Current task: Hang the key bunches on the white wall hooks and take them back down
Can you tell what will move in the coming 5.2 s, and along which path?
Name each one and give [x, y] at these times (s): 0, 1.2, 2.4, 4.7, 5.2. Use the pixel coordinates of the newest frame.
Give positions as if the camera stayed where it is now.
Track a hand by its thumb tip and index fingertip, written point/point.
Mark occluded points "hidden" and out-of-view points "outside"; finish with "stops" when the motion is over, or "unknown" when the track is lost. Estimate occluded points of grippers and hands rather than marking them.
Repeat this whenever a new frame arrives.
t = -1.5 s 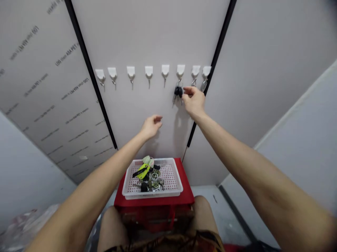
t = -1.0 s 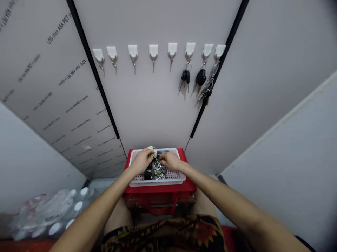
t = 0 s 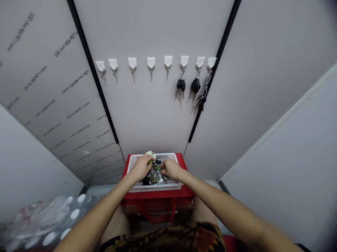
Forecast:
brass and silver key bunch on rings: [157, 173] [167, 89] stops
black strap keychain with yellow tag: [151, 159] [146, 164] [144, 163] hidden hidden
left hand: [151, 165]/[155, 161] [163, 86]/[166, 79] [141, 172]/[144, 160] unknown
right hand: [164, 172]/[163, 171] [171, 71]/[168, 71] [152, 164]/[148, 162] unknown

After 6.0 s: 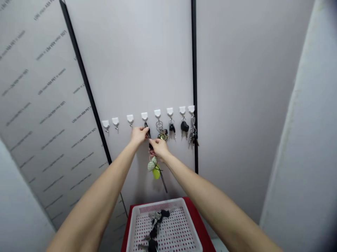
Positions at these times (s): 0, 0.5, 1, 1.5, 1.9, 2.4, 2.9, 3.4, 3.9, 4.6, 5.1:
black strap keychain with yellow tag: [153, 160] [141, 166] stops
black keys on metal chain clip: [152, 245] [152, 245] [152, 245] [152, 245] [152, 245] [152, 245] [152, 245] [152, 245] [150, 239] [134, 189] [128, 144]
small black key bunch: [154, 232] [154, 232] [148, 227] [138, 223] [127, 242] stops
black and silver key bunch: [162, 215] [162, 215] [160, 225] [158, 215] [135, 165] [130, 143] hidden hidden hidden hidden hidden
left hand: [149, 128]/[150, 132] [148, 219]/[150, 213] [145, 223]/[148, 225] [141, 213]/[141, 212] [134, 167]/[136, 169] [127, 137]/[130, 141] [140, 179]/[141, 175] [129, 218]/[132, 212] [142, 244]/[148, 232] [128, 194]/[130, 185] [123, 148]/[124, 144]
right hand: [149, 140]/[149, 143] [159, 208]/[155, 206] [167, 225]/[164, 224] [157, 211]/[156, 214] [133, 160]/[133, 162] [133, 130]/[129, 130] [150, 179]/[145, 177] [152, 217]/[149, 216] [150, 242]/[149, 239] [132, 176]/[135, 179] [127, 129]/[126, 127]

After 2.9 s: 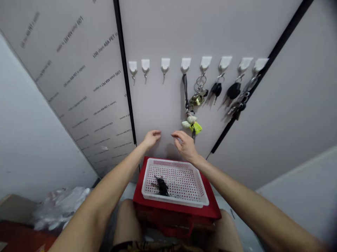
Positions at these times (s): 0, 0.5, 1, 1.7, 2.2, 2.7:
black keys on metal chain clip: [163, 189] [163, 189] [164, 183] [160, 144] [157, 98] [161, 100]
small black key bunch: [160, 182] [160, 182] [160, 182] [160, 182] [160, 182] [143, 188]
left hand: [161, 138]/[163, 135] [147, 165]/[150, 162] [159, 185]/[164, 179] [156, 147]/[157, 139] [153, 101]/[154, 96] [144, 154]/[145, 150]
right hand: [174, 140]/[169, 137] [169, 170]/[166, 168] [166, 185]/[165, 183] [165, 130]/[167, 135] [161, 76]/[160, 75] [150, 192]/[147, 190]

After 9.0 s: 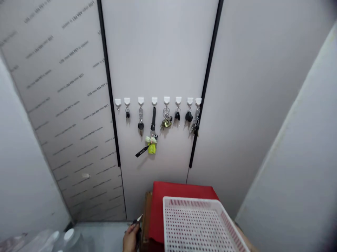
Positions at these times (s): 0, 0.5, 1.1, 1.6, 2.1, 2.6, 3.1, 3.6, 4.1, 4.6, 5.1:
black keys on metal chain clip: [141, 125] [141, 125] [141, 125] [141, 125] [141, 125] [141, 125] [141, 125] [141, 125] [138, 122] [137, 104] [156, 194]
small black key bunch: [127, 115] [127, 115] [127, 115] [127, 115] [127, 115] [127, 115] [127, 115] [127, 115] [127, 115] [126, 97] hidden
black and silver key bunch: hidden [106, 206] [145, 203] [151, 198] [114, 118] [113, 116] [119, 115] [119, 115] [113, 113] [121, 128] [129, 145]

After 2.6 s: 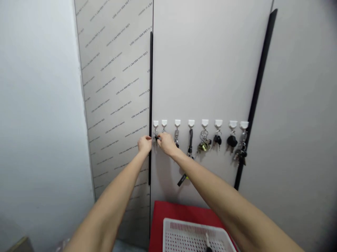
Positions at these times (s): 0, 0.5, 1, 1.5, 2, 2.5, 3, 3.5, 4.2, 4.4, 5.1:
brass and silver key bunch on rings: [204, 145] [204, 145] [204, 145] [204, 145] [204, 145] [204, 145] [204, 145] [204, 145] [204, 145] [204, 145] [204, 134]
black strap keychain with yellow tag: [187, 170] [187, 170] [187, 170] [187, 170] [187, 170] [187, 170] [187, 170] [190, 145] [189, 250] outside outside
black keys on metal chain clip: [177, 142] [177, 142] [177, 142] [176, 144] [180, 129] [205, 237] [196, 231] [196, 231] hidden hidden hidden
small black key bunch: [164, 135] [164, 135] [164, 135] [164, 135] [165, 120] hidden hidden hidden hidden hidden hidden
black and silver key bunch: [156, 139] [163, 139] [163, 139] [156, 136] [163, 151] [172, 170] [181, 191] outside hidden hidden hidden
left hand: [152, 140]/[152, 139] [218, 170]/[196, 142] [242, 153]/[218, 126] [164, 141]/[158, 133] [160, 121]/[161, 122] [165, 128]/[167, 128] [181, 194]/[186, 192] [194, 148]/[191, 141] [188, 234]/[190, 231] [194, 199]/[195, 192] [205, 132]/[207, 131]
right hand: [159, 140]/[157, 139] [224, 167]/[224, 140] [238, 152]/[242, 126] [175, 142]/[177, 139] [182, 120]/[181, 125] [200, 222]/[202, 229] [196, 146]/[196, 143] [191, 130]/[191, 134] [206, 172]/[205, 172] [211, 145]/[212, 143] [222, 126]/[219, 124]

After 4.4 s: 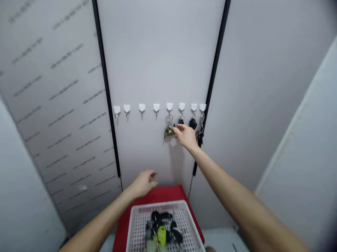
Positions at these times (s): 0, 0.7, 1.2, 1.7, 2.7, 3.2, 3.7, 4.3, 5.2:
key bunch with metal carabiner: [200, 135] [200, 135] [200, 135] [200, 135] [203, 123] [208, 126] [222, 100] [178, 227] [178, 227]
pair of black-headed keys: [181, 122] [181, 122] [185, 110] hidden hidden hidden hidden hidden hidden
brass and silver key bunch on rings: [169, 130] [167, 118] [164, 215] hidden hidden hidden hidden hidden hidden
left hand: [155, 183]/[159, 176] [165, 115]/[168, 114] [162, 208]/[166, 212] [159, 203]/[163, 201] unknown
right hand: [173, 129]/[174, 127] [182, 108]/[180, 107] [189, 111]/[186, 110] [188, 146]/[185, 144] [202, 127]/[203, 126] [211, 129]/[207, 126] [223, 99]/[220, 100] [171, 213]/[172, 209] [166, 146]/[165, 164]

